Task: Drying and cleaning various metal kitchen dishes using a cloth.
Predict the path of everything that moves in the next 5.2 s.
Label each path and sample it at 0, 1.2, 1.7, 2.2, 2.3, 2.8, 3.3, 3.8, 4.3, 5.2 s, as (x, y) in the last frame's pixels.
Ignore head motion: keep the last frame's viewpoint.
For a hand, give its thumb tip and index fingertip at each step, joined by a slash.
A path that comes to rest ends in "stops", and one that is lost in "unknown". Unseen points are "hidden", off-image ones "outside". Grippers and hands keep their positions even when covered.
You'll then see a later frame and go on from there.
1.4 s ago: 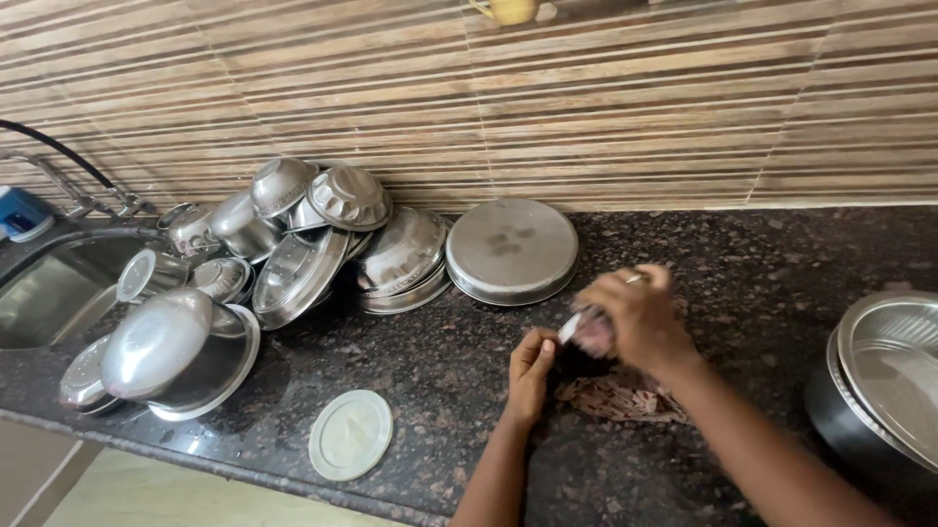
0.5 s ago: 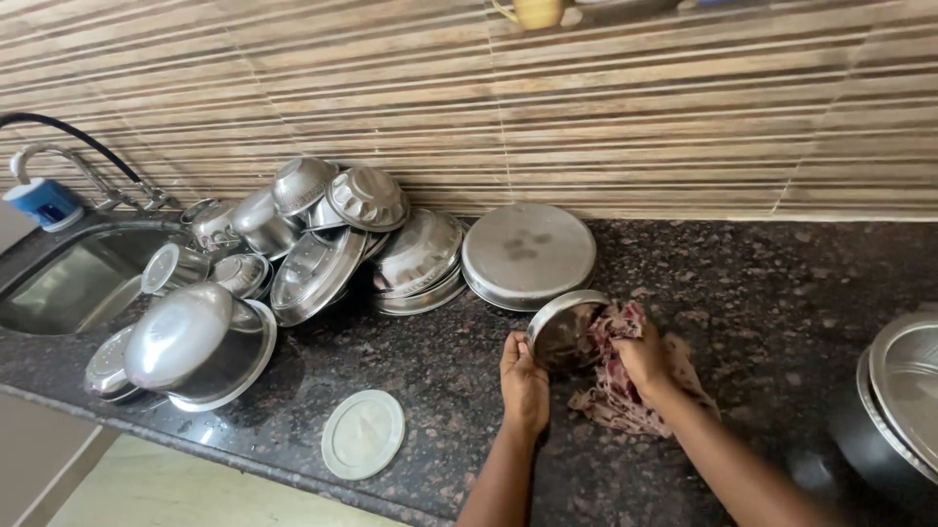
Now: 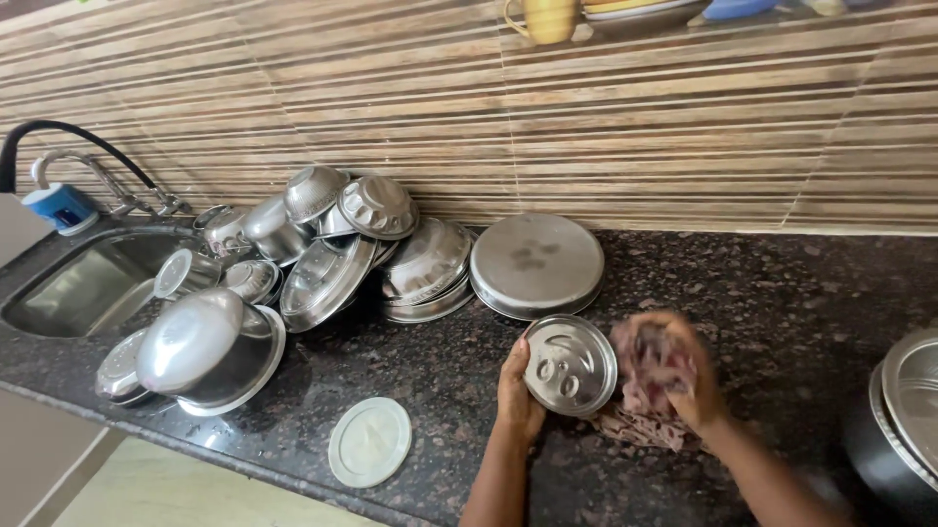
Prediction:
pink patterned cloth: (646, 381) (671, 385) (671, 396) stops
right hand: (654, 356)/(621, 342) (604, 394)/(576, 366) (577, 390)/(588, 336) (594, 405)/(562, 353) (594, 401)/(558, 360) (576, 400)/(547, 368) (581, 414)/(598, 381) (577, 392)/(549, 367) (564, 414)/(563, 406) (571, 417)/(555, 397)

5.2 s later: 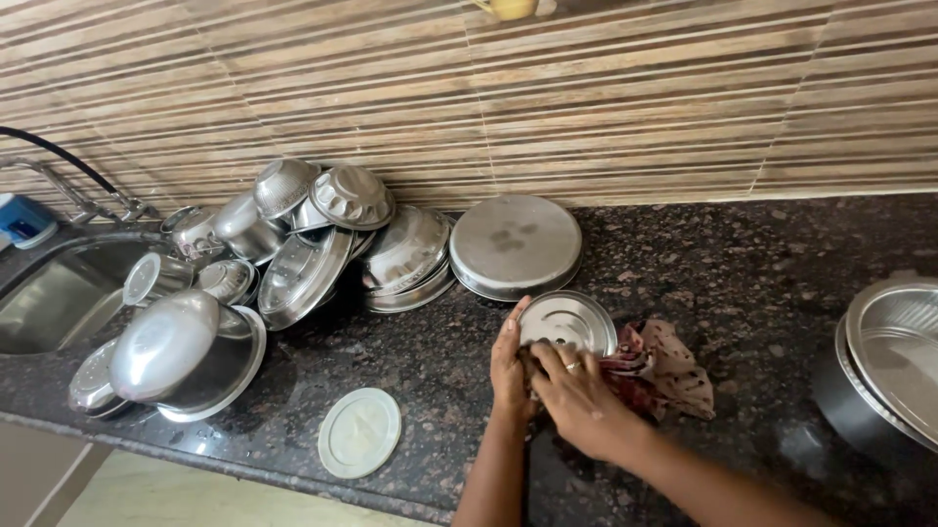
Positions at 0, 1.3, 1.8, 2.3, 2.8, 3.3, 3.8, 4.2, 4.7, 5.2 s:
small steel dish with embossed smiley face: (566, 335) (556, 346) (560, 336) (589, 363) (696, 318) outside outside (906, 383) hidden hidden
pink patterned cloth: (655, 370) (669, 369) (650, 371) (686, 394) (657, 421) (628, 375) (619, 384) (659, 404) (650, 383) (598, 373)
round translucent plastic lid: (359, 432) (359, 432) (359, 432) (359, 432) (359, 432) (359, 432) (359, 432) (359, 432) (389, 414) (480, 377)
left hand: (511, 320)/(529, 299) (524, 323)/(534, 303) (516, 323)/(526, 303) (561, 329)/(579, 312) (626, 275)/(640, 253) (933, 286)/(937, 279) (911, 358)/(898, 324) (564, 325)/(551, 310) (428, 419)/(341, 405) (516, 409)/(433, 338)
right hand: (559, 394)/(541, 376) (582, 392)/(573, 311) (560, 405)/(557, 390) (604, 414)/(607, 329) (667, 449)/(670, 406) outside/(666, 501) (676, 509)/(681, 476) (663, 493)/(666, 435) (674, 394)/(679, 358) (512, 384)/(500, 343)

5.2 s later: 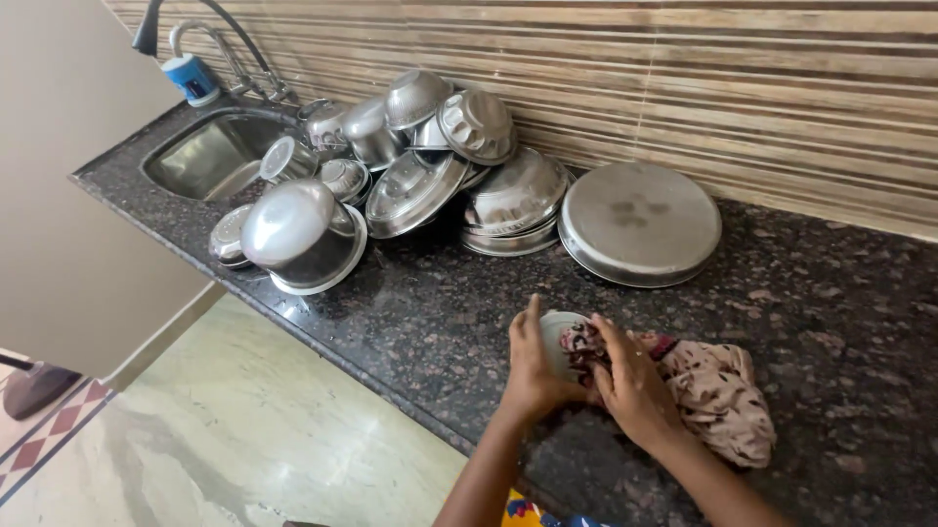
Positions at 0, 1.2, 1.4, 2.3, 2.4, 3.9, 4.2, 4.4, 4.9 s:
pink patterned cloth: (701, 389) (706, 385) (711, 393) (725, 388) (723, 385) (697, 387) (682, 390) (696, 388) (701, 394)
round translucent plastic lid: (566, 346) (574, 348) (574, 351) (587, 350) (582, 342) (548, 349) (559, 353) stops
left hand: (592, 390)/(530, 292) (545, 341)/(551, 317) (548, 338)/(549, 318) (545, 341)/(556, 320) (538, 334)/(545, 324) (507, 327)/(532, 292) (498, 319)/(551, 298) (503, 320)/(559, 302) (512, 328)/(551, 294)
right hand: (597, 365)/(599, 320) (586, 336)/(570, 308) (596, 357)/(588, 323) (627, 307)/(622, 288) (635, 309)/(626, 294) (590, 369)/(592, 351) (555, 384)/(534, 356) (569, 356)/(549, 324) (600, 370)/(589, 328)

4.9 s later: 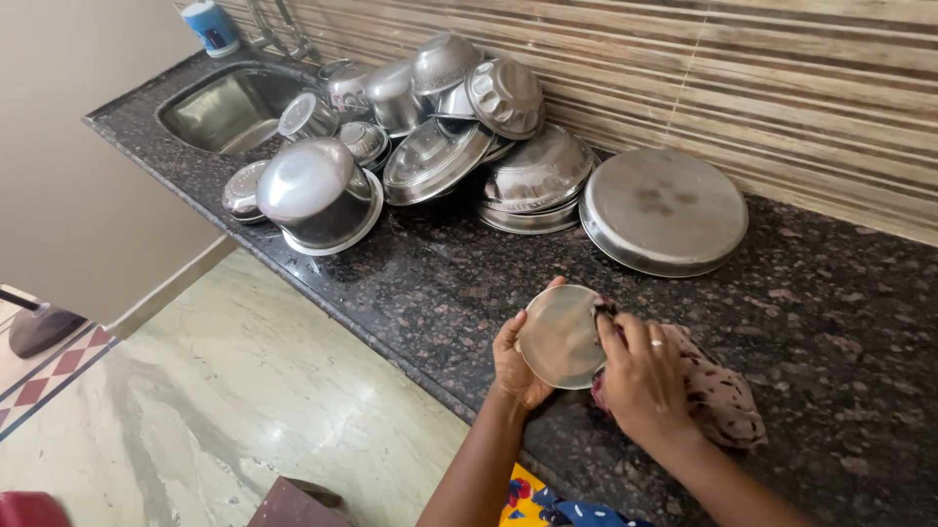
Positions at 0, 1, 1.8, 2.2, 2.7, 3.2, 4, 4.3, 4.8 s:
pink patterned cloth: (706, 388) (688, 384) (705, 390) (724, 410) (703, 389) (728, 401) (730, 391) (699, 375) (729, 402)
round translucent plastic lid: (564, 337) (572, 324) (569, 330) (578, 320) (600, 309) (577, 312) outside outside outside
left hand: (521, 309)/(563, 278) (511, 300)/(554, 276) (509, 309)/(540, 277) (529, 314)/(553, 315) (564, 333)/(570, 313) (553, 340)/(535, 304) outside outside (595, 240)/(606, 238)
right hand: (606, 357)/(598, 315) (560, 374)/(545, 341) (596, 384)/(608, 331) (617, 330)/(617, 321) (578, 340)/(564, 313) (635, 323)/(635, 294) (691, 410)/(729, 362) (684, 402)/(719, 357) (675, 402)/(706, 354)

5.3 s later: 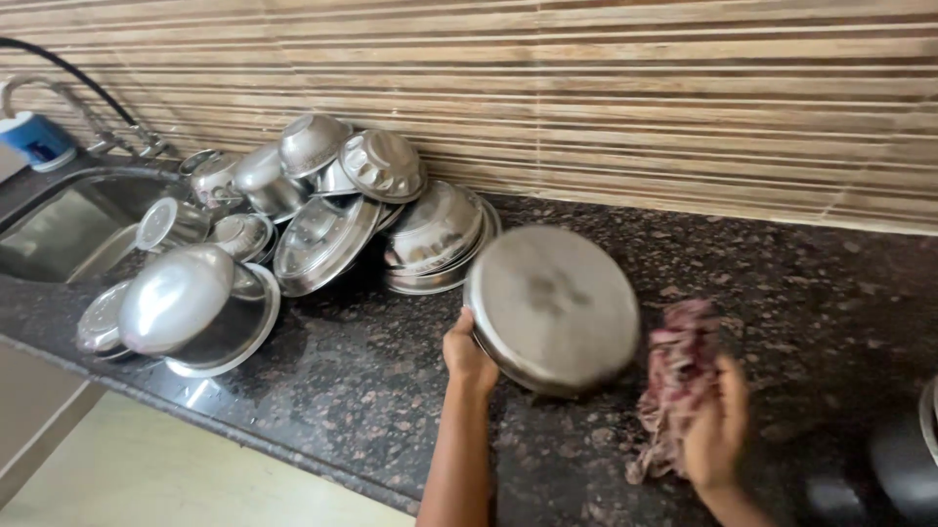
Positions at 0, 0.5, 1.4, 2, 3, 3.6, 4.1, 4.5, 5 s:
pink patterned cloth: (676, 384) (578, 358) (582, 381) (553, 271) (706, 330) (634, 328) (572, 303) (621, 317) (615, 357)
large round flat steel pan: (553, 310) (595, 357) (593, 342) (604, 350) (611, 315) (552, 313) (565, 338) (531, 327) (521, 343)
left hand: (465, 308)/(488, 296) (479, 332)/(508, 321) (490, 333)/(515, 319) (587, 373)/(565, 364) (554, 339)/(531, 337) (511, 340)/(501, 326) (546, 340)/(535, 326) (501, 346)/(491, 330) (455, 373)/(444, 359)
right hand: (711, 383)/(706, 354) (492, 341)/(487, 307) (480, 375)/(472, 338) (582, 301)/(558, 258) (536, 298)/(572, 317) (654, 209)/(647, 232) (528, 268)/(536, 268) (604, 214)/(598, 247) (624, 261)/(603, 276)

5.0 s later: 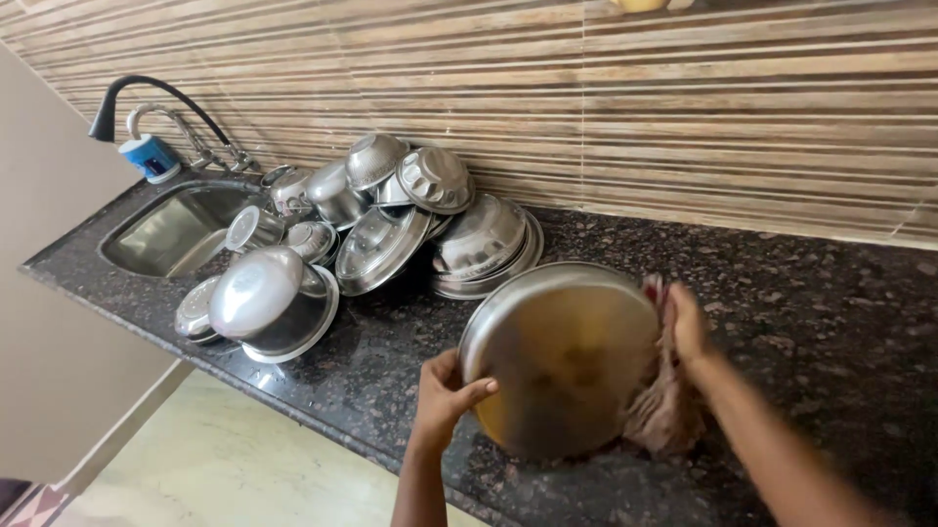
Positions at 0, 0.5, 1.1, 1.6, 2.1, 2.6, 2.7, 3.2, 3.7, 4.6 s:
pink patterned cloth: (664, 384) (706, 311) (640, 325) (655, 311) (652, 336) (652, 331) (649, 333) (664, 372) (570, 306) (659, 300)
large round flat steel pan: (561, 360) (618, 327) (573, 328) (587, 346) (582, 356) (582, 343) (579, 342) (576, 345) (623, 376) (596, 357)
left hand: (494, 383)/(485, 369) (587, 339)/(569, 336) (533, 382)/(520, 368) (556, 378)/(541, 341) (570, 364)/(558, 343) (545, 368)/(532, 348) (538, 366)/(527, 345) (503, 389)/(496, 358) (621, 362)/(608, 347) (578, 372)/(567, 355)
right hand: (678, 284)/(655, 298) (569, 290)/(583, 294) (660, 234)/(638, 258) (614, 244)/(613, 282) (612, 242)/(610, 271) (674, 233)/(662, 268) (678, 240)/(666, 263) (695, 275)/(662, 278) (583, 296)/(595, 298) (661, 226)/(628, 235)

